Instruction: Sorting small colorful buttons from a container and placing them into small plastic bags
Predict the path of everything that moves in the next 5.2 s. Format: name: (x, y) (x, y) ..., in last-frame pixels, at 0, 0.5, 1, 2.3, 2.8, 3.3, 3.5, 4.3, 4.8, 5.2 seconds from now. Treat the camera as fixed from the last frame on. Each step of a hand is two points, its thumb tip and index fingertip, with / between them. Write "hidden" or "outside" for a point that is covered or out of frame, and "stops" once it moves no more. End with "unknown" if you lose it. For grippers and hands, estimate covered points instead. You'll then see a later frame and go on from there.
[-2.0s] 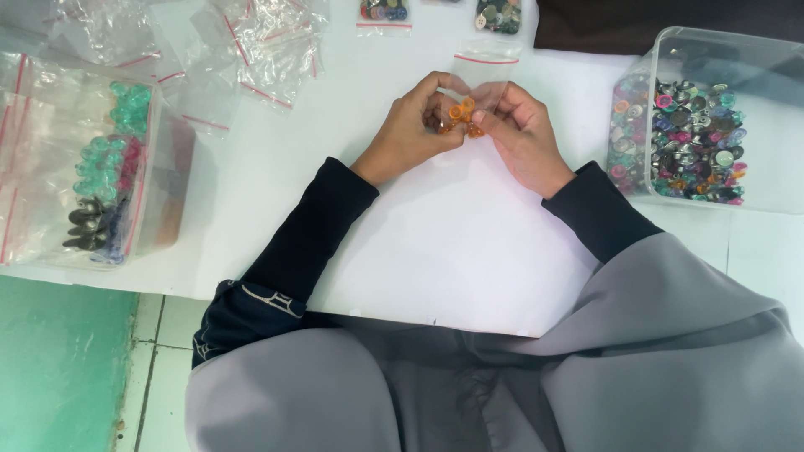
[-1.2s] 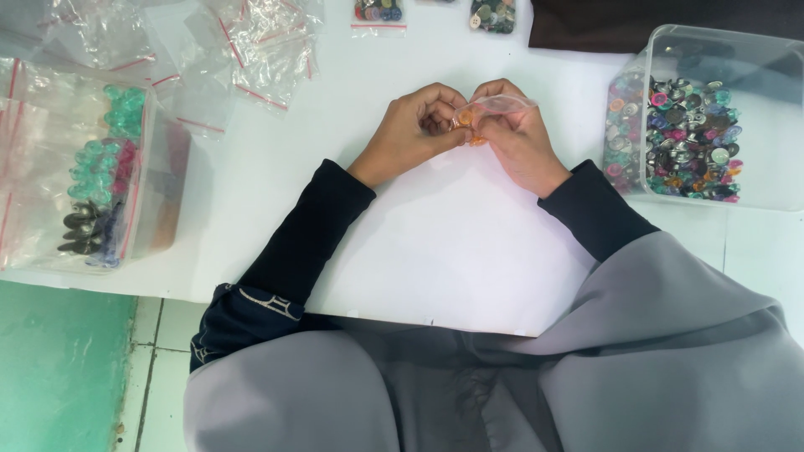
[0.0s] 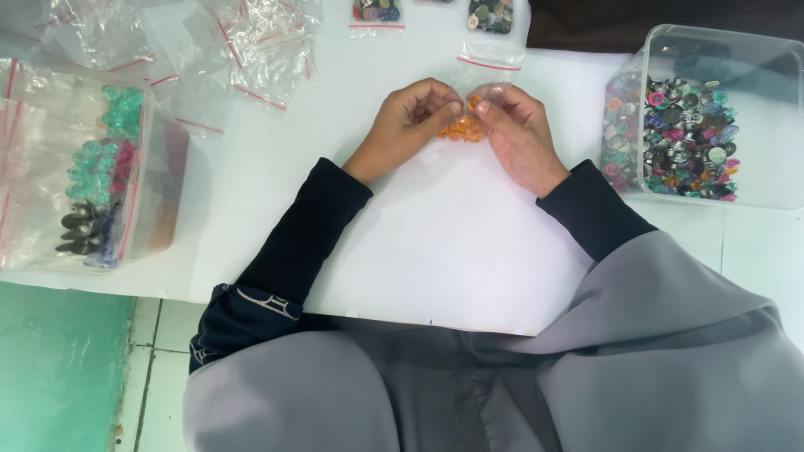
small zip bag of orange buttons: (475, 99) (472, 107) (463, 104) (480, 94) (484, 97) (487, 102) (486, 104) (479, 118) (475, 111) (477, 98)
left hand: (458, 107)/(460, 111) (463, 116)/(460, 109) (451, 106)/(430, 108) (450, 126)/(438, 123) (457, 126)/(454, 127) (455, 124)/(458, 125) (456, 127)/(458, 122) (456, 119)/(444, 127) (450, 116)/(442, 117) (455, 117)/(446, 123)
right hand: (479, 106)/(481, 109) (472, 109)/(473, 112) (460, 124)/(462, 106) (479, 108)/(479, 102) (472, 108)/(470, 107) (472, 112)/(471, 108) (472, 114)/(471, 115) (463, 120)/(465, 109) (466, 121)/(463, 110) (468, 116)/(472, 114)

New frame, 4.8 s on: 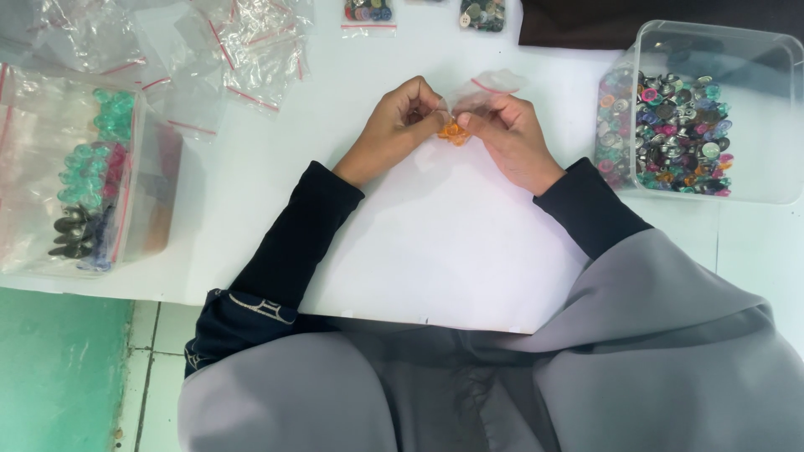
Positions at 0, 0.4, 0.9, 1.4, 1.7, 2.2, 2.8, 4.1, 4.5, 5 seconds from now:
small zip bag of orange buttons: (469, 110) (470, 97) (468, 102) (462, 119) (457, 128) (453, 139) (454, 145) (315, 162) (102, 147) (118, 117)
left hand: (444, 116)/(436, 117) (449, 116)/(440, 123) (451, 120)/(440, 124) (451, 136)/(460, 107) (452, 143)/(462, 114) (434, 100)/(430, 112) (448, 107)/(430, 120) (265, 189)/(255, 168) (35, 210)/(41, 213) (113, 174)/(88, 168)
right hand: (460, 120)/(457, 110) (462, 115)/(466, 114) (462, 114)/(461, 113) (470, 111)/(461, 108) (477, 105)/(471, 104) (477, 102)/(462, 112) (470, 110)/(462, 117) (330, 174)/(324, 173) (60, 138)/(51, 122) (89, 104)/(90, 107)

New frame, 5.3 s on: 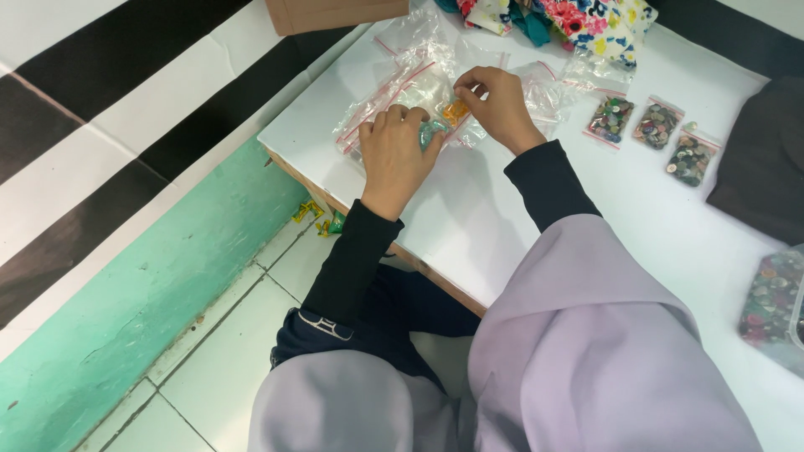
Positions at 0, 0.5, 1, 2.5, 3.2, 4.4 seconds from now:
left hand: (439, 133)/(425, 120) (469, 131)/(455, 106) (602, 252)/(603, 229) (780, 305)/(773, 309) (795, 311)/outside (796, 304)/outside
right hand: (460, 89)/(455, 92) (474, 99)/(466, 90) (619, 257)/(615, 241) outside outside outside

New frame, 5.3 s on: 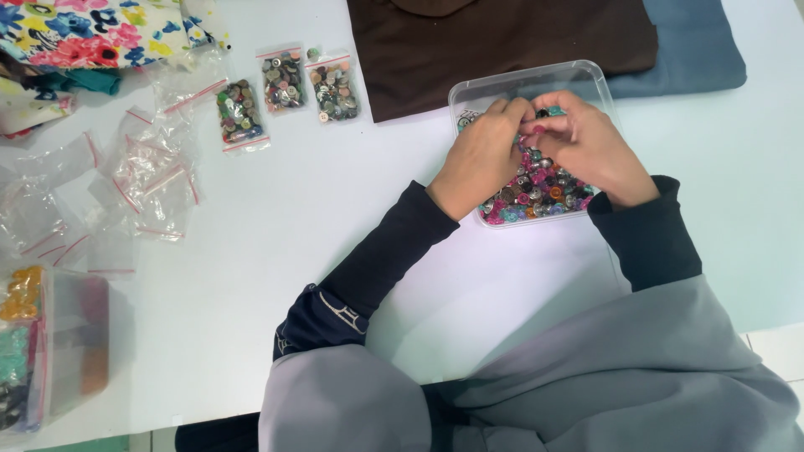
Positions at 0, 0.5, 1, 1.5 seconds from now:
small pink button: (538, 129) (531, 154) (533, 153) hidden
left hand: (509, 149)/(525, 121) (502, 165)/(509, 151) (497, 168)/(499, 168) (498, 163)/(503, 153)
right hand: (536, 140)/(527, 111) (525, 165)/(524, 156) (529, 164)/(530, 159) (521, 158)/(530, 150)

